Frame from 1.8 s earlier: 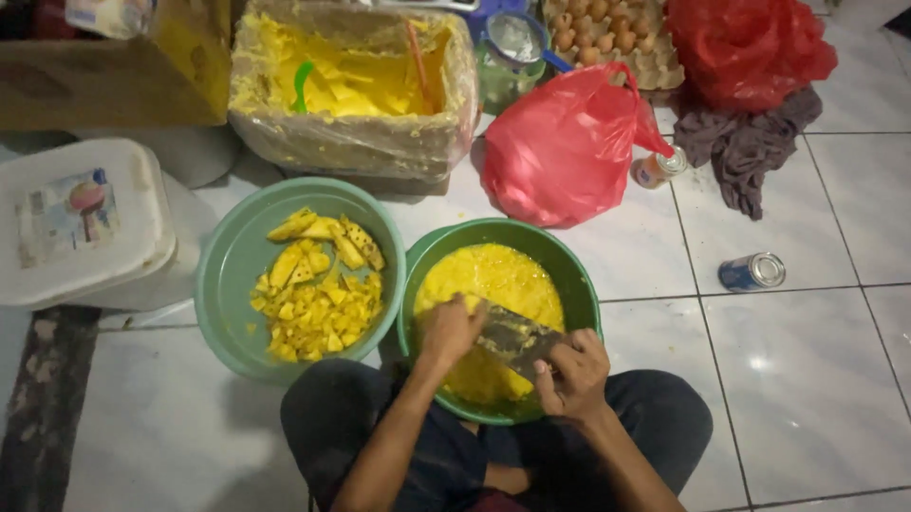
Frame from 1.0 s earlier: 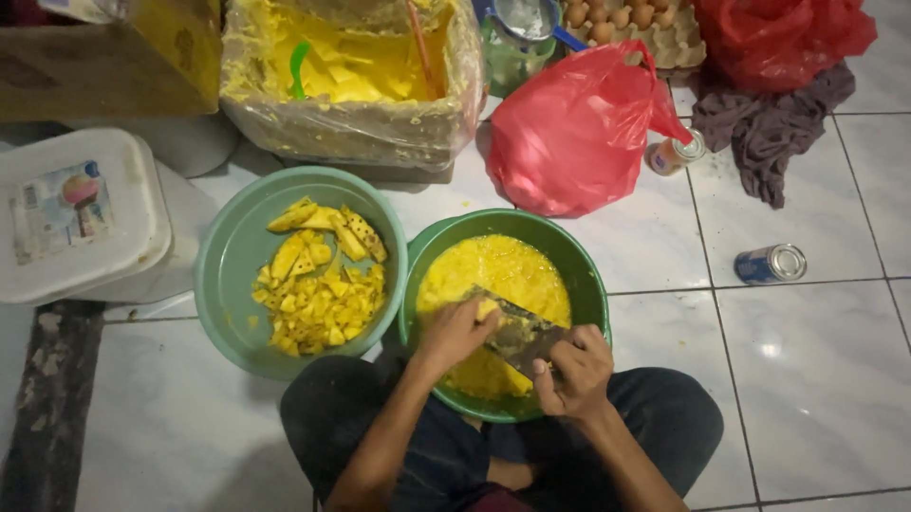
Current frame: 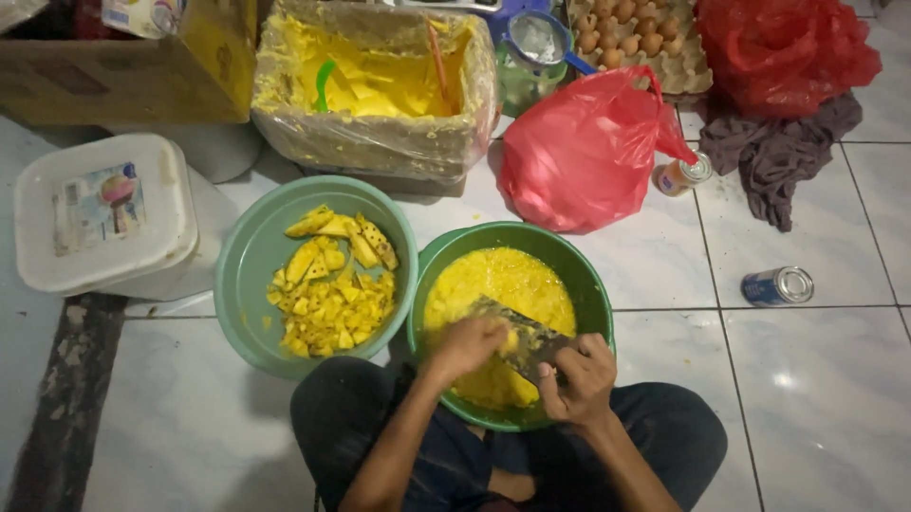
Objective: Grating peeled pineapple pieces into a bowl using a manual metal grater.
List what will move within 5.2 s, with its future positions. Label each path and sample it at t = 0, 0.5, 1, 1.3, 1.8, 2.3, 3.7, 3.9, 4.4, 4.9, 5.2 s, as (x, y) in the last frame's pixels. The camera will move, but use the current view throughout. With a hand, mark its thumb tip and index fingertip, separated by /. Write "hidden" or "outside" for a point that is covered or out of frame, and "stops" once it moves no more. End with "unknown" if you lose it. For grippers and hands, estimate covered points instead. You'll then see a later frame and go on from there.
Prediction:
peeled pineapple piece: (507, 340) (510, 343) (465, 315) (501, 316) (529, 333) (506, 332) (505, 319) (467, 312) (478, 321) (510, 329) (455, 307)
left hand: (502, 331)/(503, 332) (507, 334)/(505, 339) (478, 318)/(456, 316) (512, 317)/(492, 318) (525, 333)/(510, 337) (503, 326)/(494, 334) (512, 322)/(493, 313) (478, 311)/(460, 312) (490, 323)/(470, 318) (500, 327)/(495, 338) (470, 313)/(461, 318)
right hand: (543, 365)/(553, 368) (543, 367)/(552, 372) (540, 362)/(554, 380) (539, 364)/(551, 369) (540, 364)/(548, 366) (542, 364)/(552, 367) (539, 362)/(554, 379) (542, 360)/(554, 379) (543, 365)/(559, 375) (539, 379)/(568, 389) (542, 378)/(565, 384)

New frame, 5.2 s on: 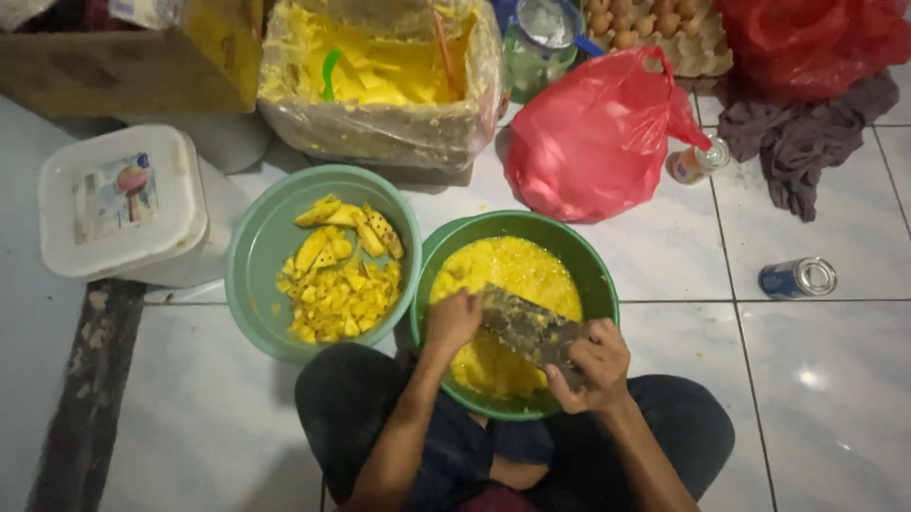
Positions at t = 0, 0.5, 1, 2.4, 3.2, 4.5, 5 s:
peeled pineapple piece: (463, 293) hidden hidden (479, 298) (523, 322) (534, 335) (535, 342)
left hand: (478, 299)/(469, 304) (460, 268)/(456, 262) (464, 279)/(458, 268) (490, 295)/(477, 293) (530, 316)/(512, 318) (535, 322)/(524, 335) (536, 338)/(526, 340)
right hand: (545, 364)/(569, 370) (569, 370)/(579, 363) (571, 365)/(583, 362) (556, 353)/(575, 365) (561, 359)/(573, 360) (552, 365)/(565, 365) (544, 376)/(557, 372)

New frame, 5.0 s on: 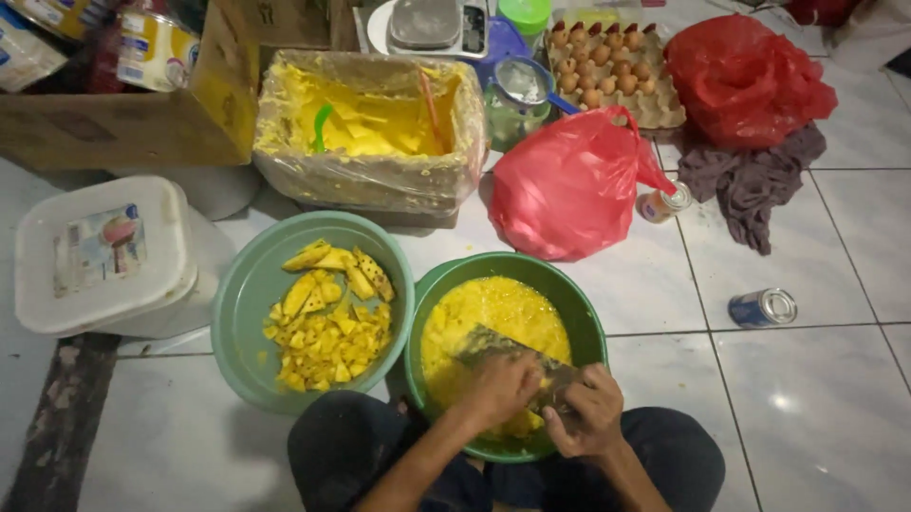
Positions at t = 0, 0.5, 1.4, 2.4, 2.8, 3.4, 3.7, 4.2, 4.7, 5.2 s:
peeled pineapple piece: (534, 378) (501, 350) (521, 354) (489, 351) (554, 372) (468, 337) (492, 357) (519, 406) (454, 347) (498, 377)
left hand: (534, 375)/(524, 377) (507, 346)/(503, 347) (517, 341)/(512, 350) (485, 346)/(483, 350) (554, 365)/(544, 367) (477, 329)/(463, 334) (495, 347)/(479, 347) (512, 397)/(504, 402) (459, 338)/(444, 351) (490, 368)/(476, 368)
right hand: (545, 411)/(558, 407) (547, 407)/(554, 396) (547, 406)/(561, 390) (568, 409)/(572, 401) (562, 410)/(569, 405) (568, 416)/(570, 408) (565, 418)/(569, 410) (565, 416)/(570, 403) (564, 412)/(569, 402) (563, 406)/(579, 403)

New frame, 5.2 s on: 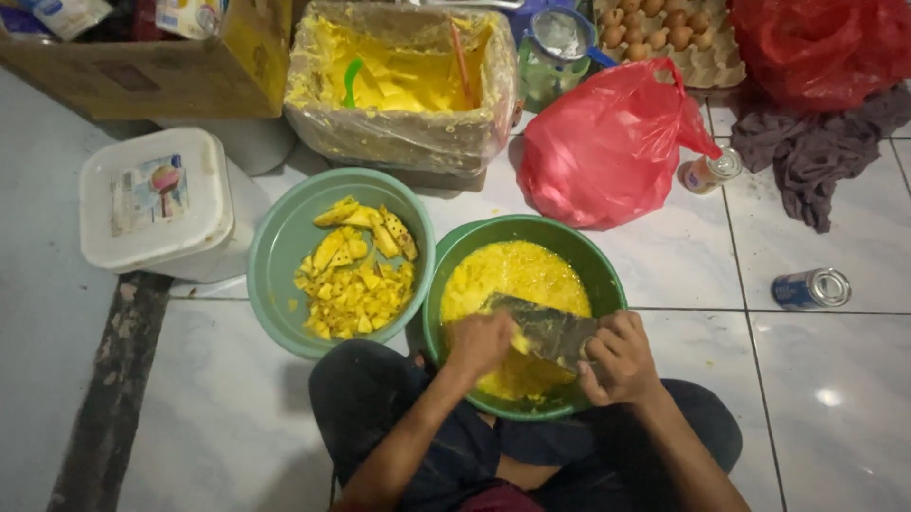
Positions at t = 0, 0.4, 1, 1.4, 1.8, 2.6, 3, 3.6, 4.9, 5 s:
peeled pineapple piece: (515, 338) (485, 305) (487, 307) (478, 306) (509, 313) (524, 322) (480, 307) (489, 311) (526, 330) (528, 336)
left hand: (508, 330)/(495, 329) (493, 295)/(480, 300) (489, 299)/(478, 302) (486, 309)/(481, 309) (505, 300)/(494, 304) (520, 313)/(512, 319) (489, 299)/(477, 304) (497, 305)/(488, 303) (527, 326)/(516, 340) (532, 331)/(527, 328)

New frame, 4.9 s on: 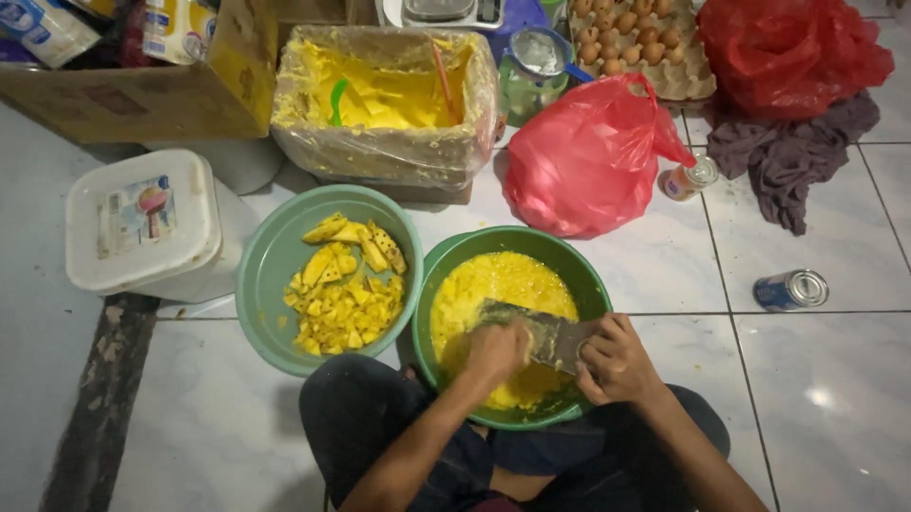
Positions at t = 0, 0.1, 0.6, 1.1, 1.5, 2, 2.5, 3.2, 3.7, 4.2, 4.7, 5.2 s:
flat metal grater: (542, 336) (541, 334) (540, 332) (543, 337) (539, 334) (543, 336) (538, 336) (545, 333) (555, 337) (560, 339) (561, 341) (554, 343)
peeled pineapple piece: (521, 338) (522, 344) (538, 343) (511, 325) (467, 308) (510, 321) (529, 333) (510, 328) (521, 330) (511, 332) (502, 329) (499, 324)
left hand: (522, 334)/(511, 349) (526, 339)/(521, 337) (532, 333)/(528, 329) (516, 326)/(499, 312) (472, 305)/(458, 301) (510, 316)/(502, 317) (528, 323)/(518, 321) (506, 319)/(502, 318) (516, 322)/(511, 327) (504, 324)/(495, 323) (496, 319)/(491, 328) (492, 315)/(489, 341)
right hand: (571, 361)/(589, 365) (575, 360)/(591, 364) (569, 355)/(584, 358) (570, 357)/(582, 361) (569, 354)/(582, 360) (563, 359)/(577, 362) (566, 369)/(575, 366) (565, 363)/(576, 355) (572, 374)/(587, 357) (573, 381)/(590, 354) (575, 385)/(583, 349) (571, 385)/(579, 348)

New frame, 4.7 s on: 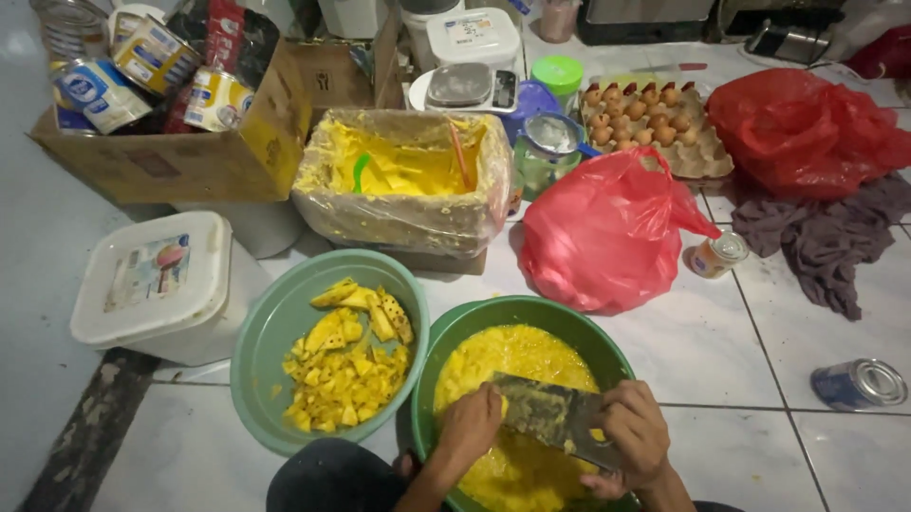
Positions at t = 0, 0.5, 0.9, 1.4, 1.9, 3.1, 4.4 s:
peeled pineapple piece: (501, 405) (498, 400) (480, 397) (477, 401) (475, 399) (460, 397) (491, 399)
left hand: (493, 392)/(489, 404) (490, 387)/(485, 420) (482, 387)/(472, 396) (478, 393)/(469, 404) (474, 389)/(465, 403) (462, 386)/(452, 402) (496, 391)/(487, 394)

